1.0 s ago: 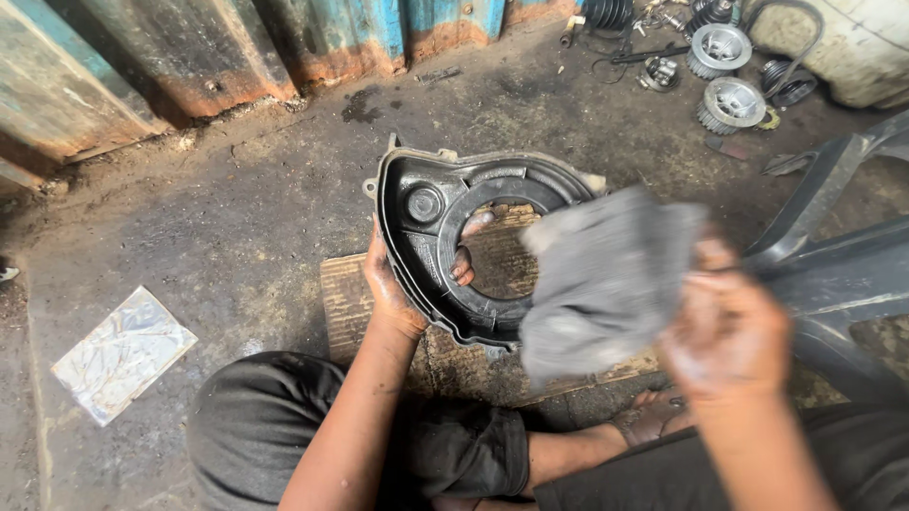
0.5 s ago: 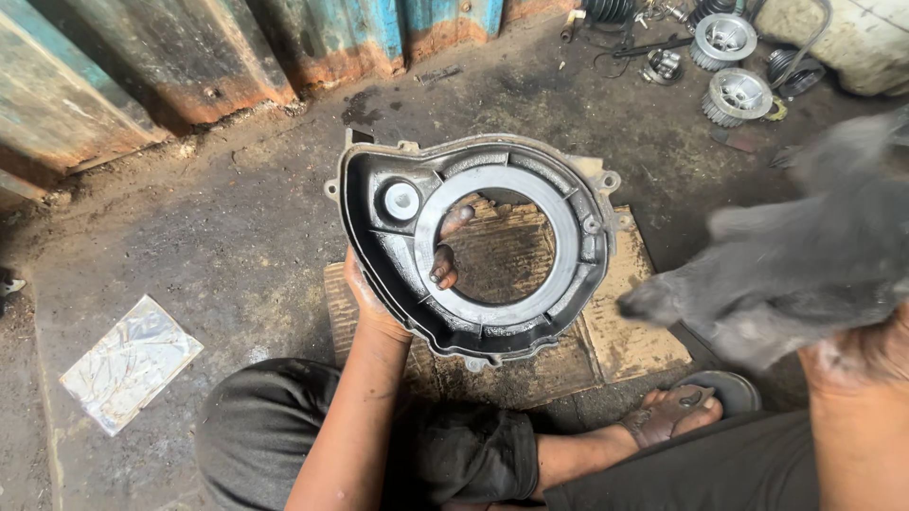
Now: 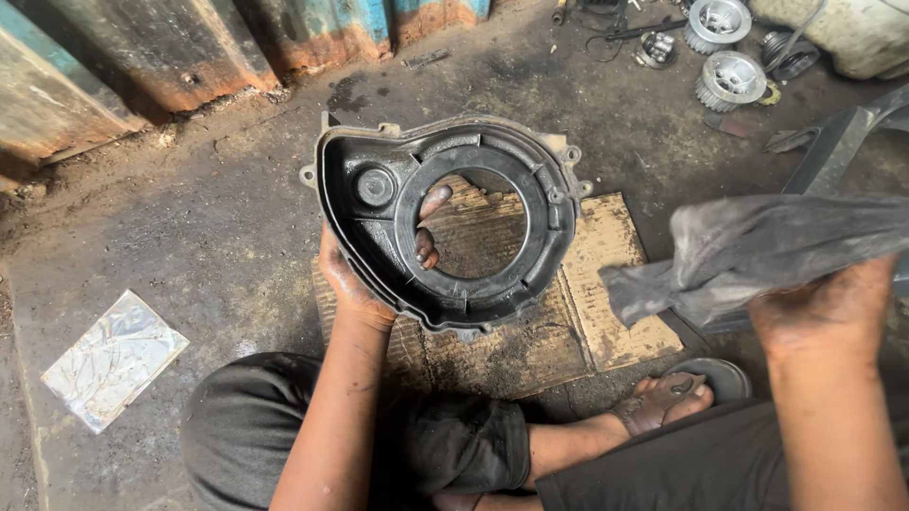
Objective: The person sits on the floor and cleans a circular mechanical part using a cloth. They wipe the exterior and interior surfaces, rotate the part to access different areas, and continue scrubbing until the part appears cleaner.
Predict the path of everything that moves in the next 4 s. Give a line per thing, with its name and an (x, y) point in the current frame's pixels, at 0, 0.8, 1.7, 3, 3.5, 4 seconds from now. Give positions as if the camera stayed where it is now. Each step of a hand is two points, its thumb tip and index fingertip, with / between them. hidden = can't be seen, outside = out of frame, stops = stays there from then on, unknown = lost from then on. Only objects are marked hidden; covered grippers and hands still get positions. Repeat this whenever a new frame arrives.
black circular engine cover: (449, 224) (428, 192) (456, 195) (433, 208) (418, 205) (472, 236)
gray cleaning cloth: (760, 248) (608, 281) (608, 302) stops
left hand: (326, 204)/(390, 183) (323, 203)/(373, 166) (358, 212)/(410, 179) (337, 233)/(382, 193) (329, 236)/(363, 189) (529, 280)/(496, 207)
right hand: (886, 210)/(816, 190) (660, 250)/(642, 253) (535, 286)/(532, 295) (512, 302)/(528, 245) (476, 331)/(483, 319) (624, 237)/(629, 221)

